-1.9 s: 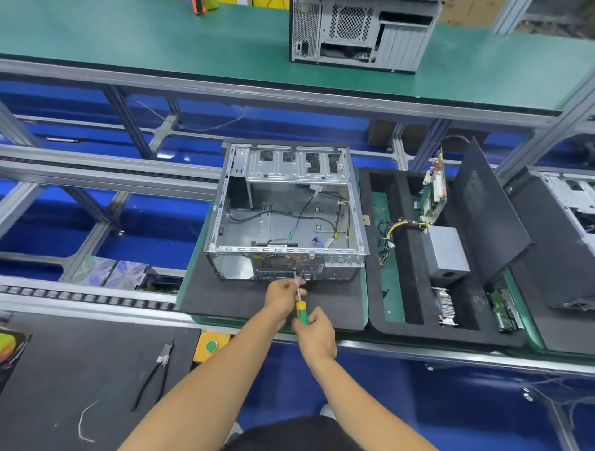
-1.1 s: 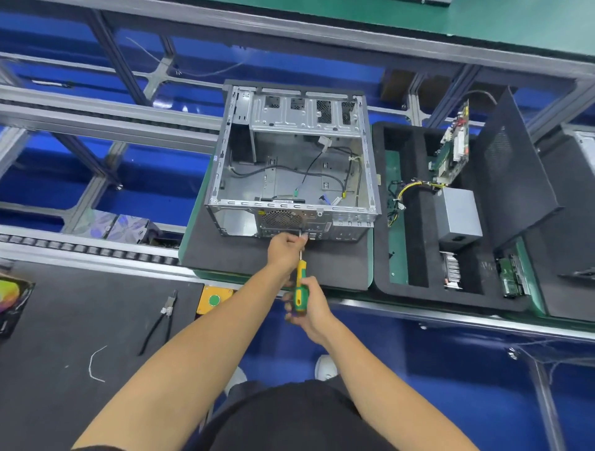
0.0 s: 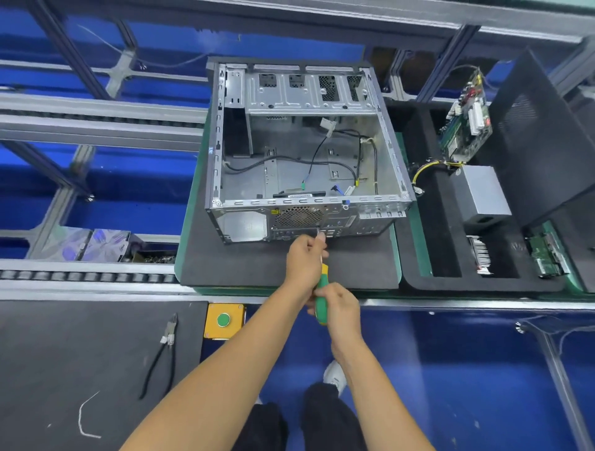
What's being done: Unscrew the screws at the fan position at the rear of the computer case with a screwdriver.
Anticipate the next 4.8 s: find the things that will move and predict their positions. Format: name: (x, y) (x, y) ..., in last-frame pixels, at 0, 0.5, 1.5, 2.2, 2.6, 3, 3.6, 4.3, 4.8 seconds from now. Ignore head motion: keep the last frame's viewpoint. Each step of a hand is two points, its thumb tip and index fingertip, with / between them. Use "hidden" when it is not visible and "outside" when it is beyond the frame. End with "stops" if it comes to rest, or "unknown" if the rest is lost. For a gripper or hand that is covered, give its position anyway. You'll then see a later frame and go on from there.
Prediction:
green and yellow screwdriver: (323, 279) (318, 284) (328, 274) (320, 278) (322, 274) (321, 281) (327, 278) (332, 279) (386, 272)
left hand: (319, 233)/(322, 249) (318, 232)/(327, 252) (326, 234)/(323, 255) (322, 232)/(320, 250) (315, 232)/(322, 242) (316, 227)/(322, 237) (314, 226)/(326, 236) (315, 233)/(319, 235) (379, 246)/(391, 257)
right hand: (320, 292)/(316, 299) (318, 300)/(306, 307) (322, 300)/(334, 304) (313, 299)/(314, 302) (313, 303)/(325, 301) (320, 300)/(323, 301) (330, 292)/(323, 297) (332, 294)/(333, 300) (381, 286)/(378, 289)

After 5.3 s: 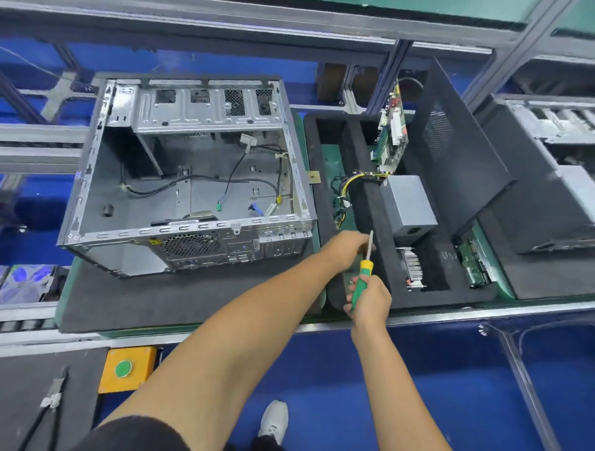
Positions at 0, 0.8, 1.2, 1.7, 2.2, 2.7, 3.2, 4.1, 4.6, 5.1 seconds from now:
green and yellow screwdriver: (365, 271) (241, 246) (154, 283) (153, 292) (158, 290) (155, 286) (169, 304) (149, 313) (151, 311) (159, 312)
left hand: (367, 241)/(364, 248) (246, 240)/(250, 220) (164, 272)/(159, 252) (163, 279)/(153, 247) (168, 277)/(157, 246) (163, 276)/(152, 242) (169, 282)/(164, 250) (148, 281)/(163, 284) (132, 283)/(166, 276) (157, 280)/(165, 296)
right hand: (360, 281)/(352, 281) (251, 201)/(265, 175) (177, 241)/(170, 230) (184, 238)/(162, 228) (185, 238)/(157, 230) (184, 237)/(154, 229) (185, 236)/(156, 229) (184, 234)/(155, 224) stops

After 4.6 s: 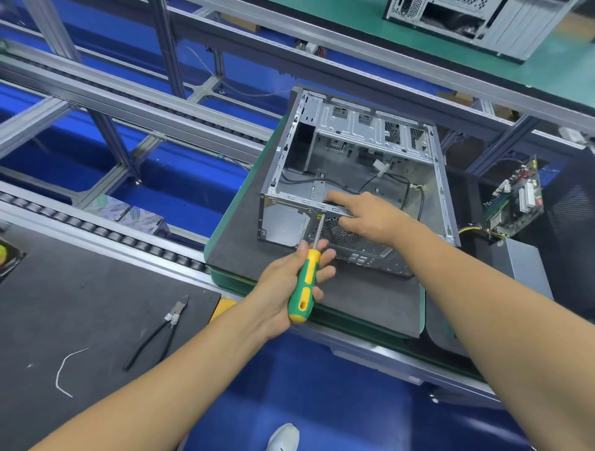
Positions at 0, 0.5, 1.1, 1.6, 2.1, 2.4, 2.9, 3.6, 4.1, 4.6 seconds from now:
left hand: (308, 241)/(327, 247) (331, 245)/(319, 263) (331, 251)/(307, 267) (311, 239)/(332, 264) (330, 244)/(310, 258) (317, 236)/(328, 262) (319, 240)/(321, 266) (324, 245)/(311, 275) (312, 243)/(317, 272) (317, 257)/(302, 267)
right hand: (342, 220)/(323, 204) (343, 219)/(321, 202) (343, 220)/(321, 203) (343, 220)/(326, 204) (343, 221)/(334, 210) (343, 221)/(333, 210) (344, 220)/(333, 209) (343, 220)/(328, 203) stops

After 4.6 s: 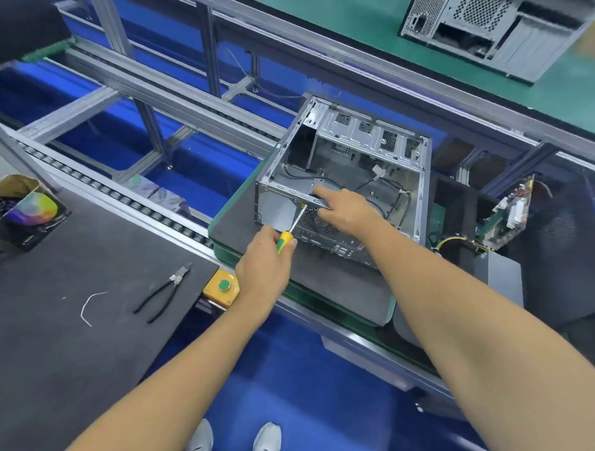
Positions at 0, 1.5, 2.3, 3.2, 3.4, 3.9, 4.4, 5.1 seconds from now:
left hand: (292, 238)/(279, 245) (298, 243)/(284, 248) (292, 239)/(274, 246) (289, 237)/(298, 249) (300, 246)/(282, 247) stops

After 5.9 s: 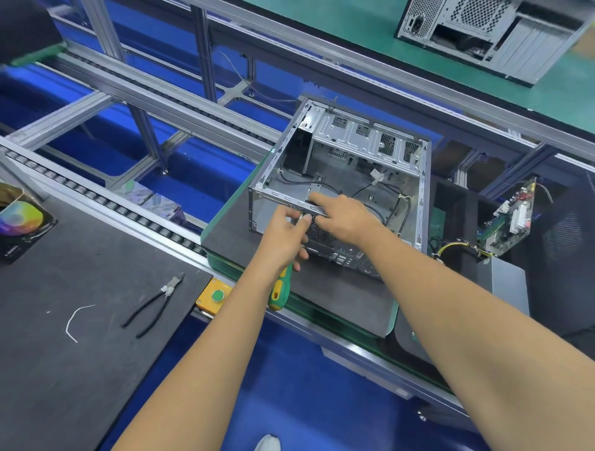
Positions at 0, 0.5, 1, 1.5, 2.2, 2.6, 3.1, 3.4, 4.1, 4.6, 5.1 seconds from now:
green and yellow screwdriver: (285, 265) (291, 303) (302, 291) (313, 280) (281, 267) (280, 273) stops
left hand: (307, 216)/(299, 218) (320, 251)/(314, 259) unknown
right hand: (318, 218)/(314, 207) (320, 217)/(314, 206) (320, 217)/(313, 207) (320, 218)/(317, 209) (319, 218)/(310, 205) (320, 219)/(313, 207) (319, 219)/(315, 210) (313, 205)/(312, 218) (321, 203)/(335, 209) (319, 202)/(334, 212) (319, 200)/(320, 211)

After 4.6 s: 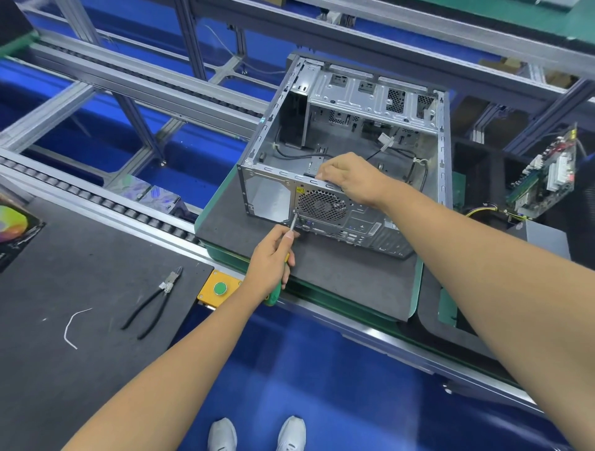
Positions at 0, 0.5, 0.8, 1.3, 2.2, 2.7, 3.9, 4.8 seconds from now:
left hand: (289, 231)/(297, 237) (292, 231)/(300, 234) (290, 230)/(299, 234) (292, 228)/(303, 235) (298, 223)/(303, 231) (297, 241)/(299, 231) (279, 246)/(290, 260) (276, 249)/(284, 262)
right hand: (320, 174)/(338, 184) (321, 172)/(322, 184) (320, 171)/(318, 184) (321, 171)/(314, 182) (316, 189)/(320, 195) (317, 190)/(319, 195) (319, 190)/(321, 197) (329, 200)/(323, 197)

